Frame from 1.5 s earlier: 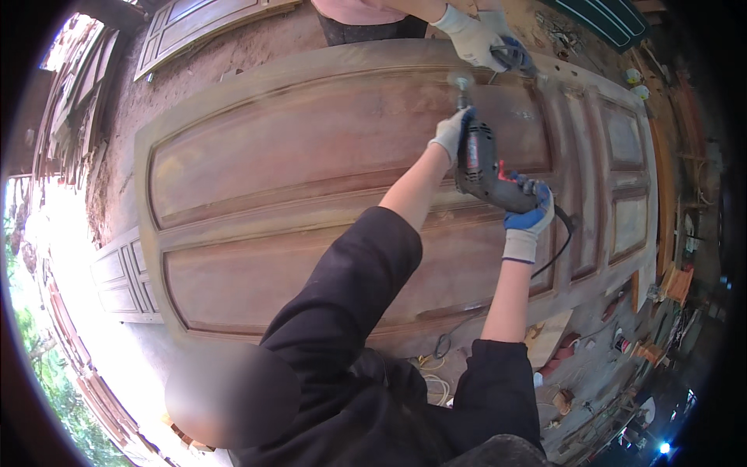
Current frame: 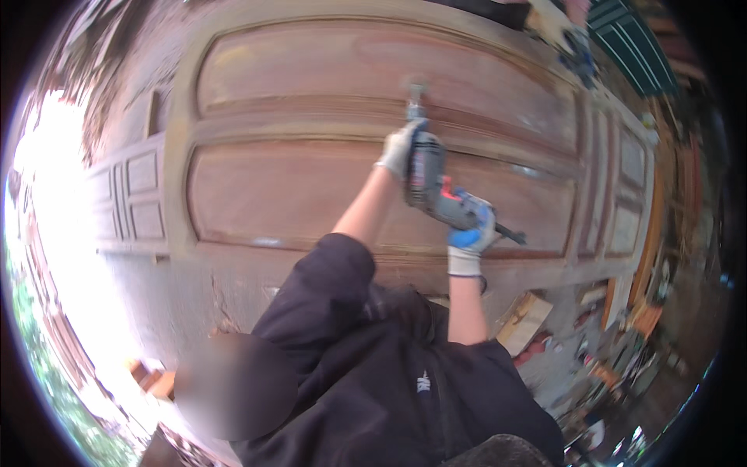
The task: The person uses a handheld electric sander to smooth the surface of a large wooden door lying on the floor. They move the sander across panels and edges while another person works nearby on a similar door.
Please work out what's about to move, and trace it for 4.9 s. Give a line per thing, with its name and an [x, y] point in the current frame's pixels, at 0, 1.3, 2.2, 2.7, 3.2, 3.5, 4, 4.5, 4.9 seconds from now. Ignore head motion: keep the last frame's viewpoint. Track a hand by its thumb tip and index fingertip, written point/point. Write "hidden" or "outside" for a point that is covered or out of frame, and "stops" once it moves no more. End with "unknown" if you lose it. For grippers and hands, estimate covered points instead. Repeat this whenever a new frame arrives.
grey electric drill with sanding wheel: [425, 173] [569, 140] [546, 129] [495, 107] [540, 123] [578, 151] [507, 184] [438, 309] [496, 326]
left hand: [420, 121]/[427, 134] [568, 105]/[563, 114] [536, 90]/[535, 101] [475, 66]/[485, 81] [525, 86]/[525, 97] [576, 116]/[567, 123] [482, 139]/[492, 150] [403, 273]/[415, 273] [472, 290]/[480, 288]
right hand: [482, 205]/[474, 209] [603, 168]/[600, 169] [587, 155]/[583, 154] [539, 127]/[535, 125] [578, 150]/[575, 152] [610, 181]/[606, 183] [553, 202]/[549, 208] [481, 335]/[480, 332] [530, 354]/[525, 354]

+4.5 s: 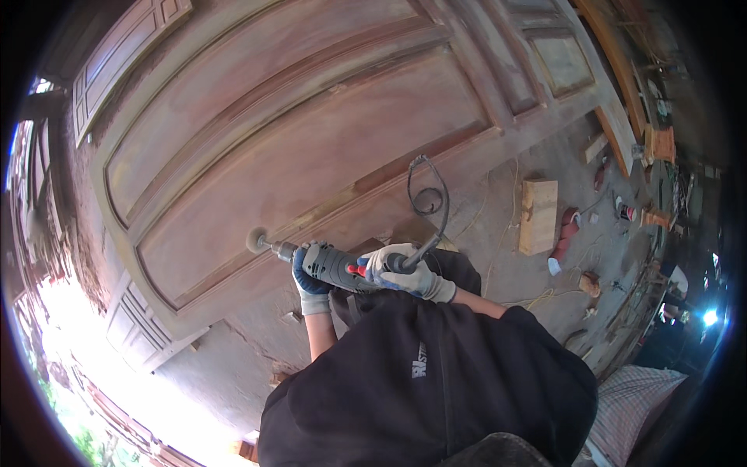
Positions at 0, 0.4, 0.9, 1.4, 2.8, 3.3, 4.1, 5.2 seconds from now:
grey electric drill with sanding wheel: [331, 266] [404, 253] [537, 208] [539, 186] [561, 162] [559, 160] [587, 152] [587, 157]
left hand: [297, 249]/[307, 243] [355, 228]/[368, 221] [521, 168]/[523, 172] [525, 151]/[524, 153] [534, 138]/[534, 139] [532, 139]/[528, 138] [572, 121]/[566, 125] [572, 128]/[569, 130]
right hand: [379, 274]/[375, 271] [474, 265]/[471, 266] [582, 227]/[576, 231] [583, 199]/[579, 205] [592, 154]/[591, 159] [592, 147]/[591, 153] [618, 156]/[616, 159] [617, 166]/[615, 168]

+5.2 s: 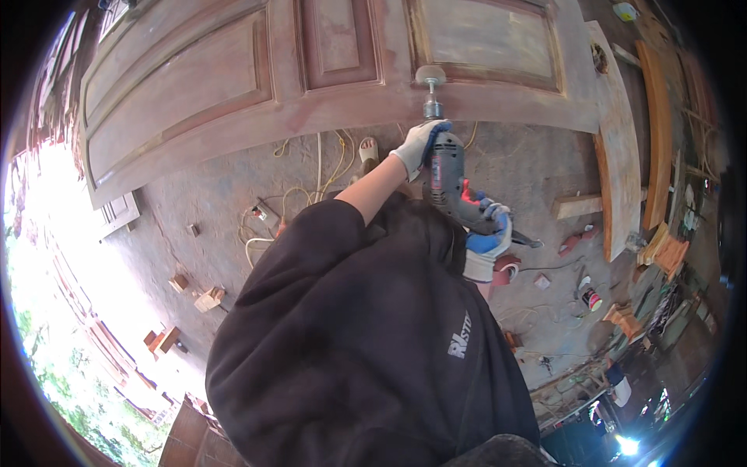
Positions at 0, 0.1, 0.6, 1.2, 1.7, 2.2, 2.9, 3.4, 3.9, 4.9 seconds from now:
grey electric drill with sanding wheel: [446, 173] [444, 176] [430, 164] [397, 160] [362, 129] [306, 82] [312, 11] [313, 19] [309, 28] [316, 100]
left hand: [443, 122]/[444, 127] [442, 119]/[443, 124] [434, 111]/[433, 118] [394, 107]/[396, 114] [401, 87]/[397, 96] [360, 57]/[354, 66] outside/[366, 1] outside/[365, 8] [370, 8]/[365, 12] [378, 72]/[370, 71]
right hand: [501, 212]/[494, 214] [498, 209]/[492, 210] [486, 206]/[480, 208] [458, 195]/[453, 199] [363, 191]/[361, 181] [306, 127]/[328, 121] outside [334, 6]/[330, 6] [335, 18]/[328, 17] [348, 88]/[337, 80]

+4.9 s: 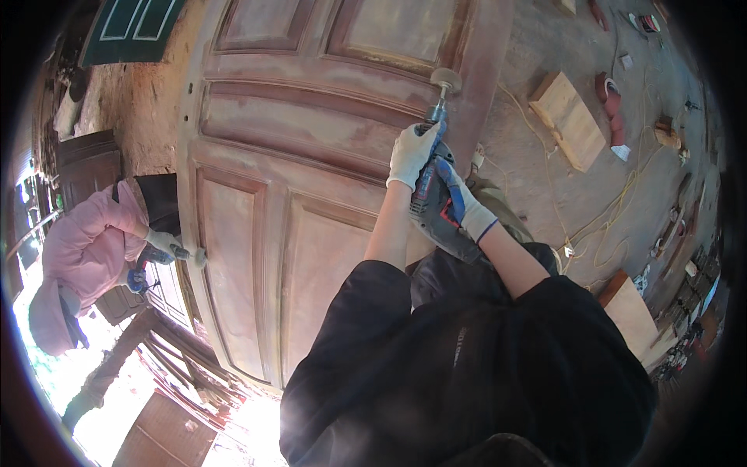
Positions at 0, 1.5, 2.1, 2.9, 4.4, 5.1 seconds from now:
grey electric drill with sanding wheel: [432, 193] [441, 198] [523, 155] [554, 63] [557, 1] [560, 8]
left hand: [435, 124]/[422, 128] [438, 139]/[441, 148] [480, 132]/[483, 131] [510, 43]/[515, 44] outside outside
right hand: [439, 159]/[419, 163] [446, 186]/[434, 194] [592, 117]/[573, 114] [601, 36]/[599, 45] outside outside

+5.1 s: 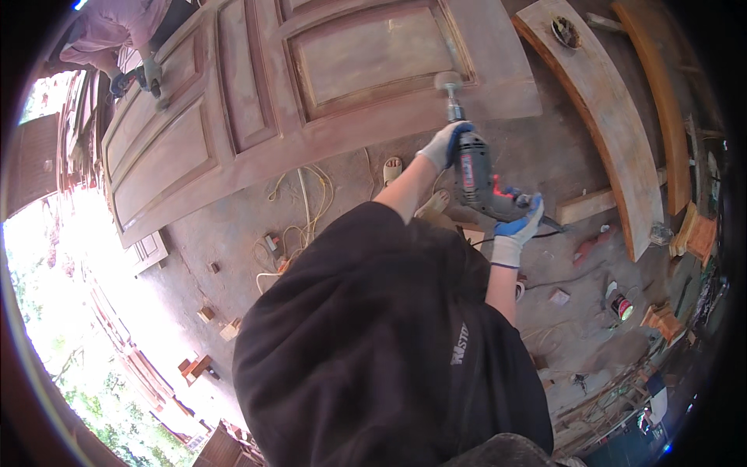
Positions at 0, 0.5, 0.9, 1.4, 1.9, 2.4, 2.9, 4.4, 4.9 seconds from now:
grey electric drill with sanding wheel: [474, 172] [403, 175] [387, 185] [462, 178] [485, 167] [451, 182] [532, 85] [508, 5] [514, 22]
left hand: [466, 122]/[470, 130] [394, 132]/[400, 137] [372, 145]/[380, 149] [459, 126]/[462, 130] [492, 124]/[492, 128] [416, 149]/[431, 148] [477, 65]/[477, 62] [467, 3]/[466, 7] [474, 25]/[474, 26]
right hand: [535, 196]/[527, 198] [471, 190]/[459, 193] [454, 197]/[444, 202] [524, 208]/[514, 213] [541, 208]/[531, 211] [534, 172]/[527, 180] [604, 42]/[598, 54] outside outside

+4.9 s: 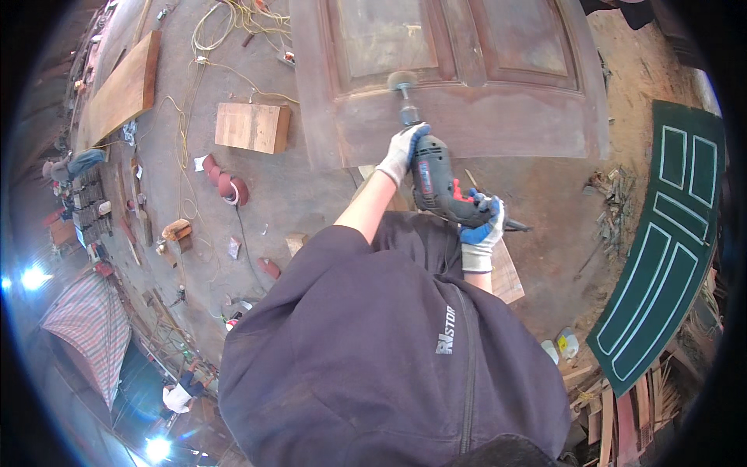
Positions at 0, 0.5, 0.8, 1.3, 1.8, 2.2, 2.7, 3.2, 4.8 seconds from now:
grey electric drill with sanding wheel: [431, 173] [399, 178] [395, 179] [365, 180] [377, 175] [451, 161] [391, 170] [354, 194] [348, 52]
left hand: [428, 125]/[432, 128] [387, 131]/[394, 131] [386, 132]/[393, 131] [361, 132]/[369, 131] [376, 128]/[384, 127] [465, 112]/[463, 118] [404, 120]/[406, 124] [379, 147]/[382, 154] [402, 52]/[397, 63]
right hand: [502, 201]/[493, 206] [465, 197]/[458, 201] [458, 205]/[448, 211] [426, 206]/[419, 212] [442, 203]/[435, 211] [505, 206]/[492, 210] [447, 213]/[439, 217] [386, 251]/[373, 254] [309, 85]/[307, 80]

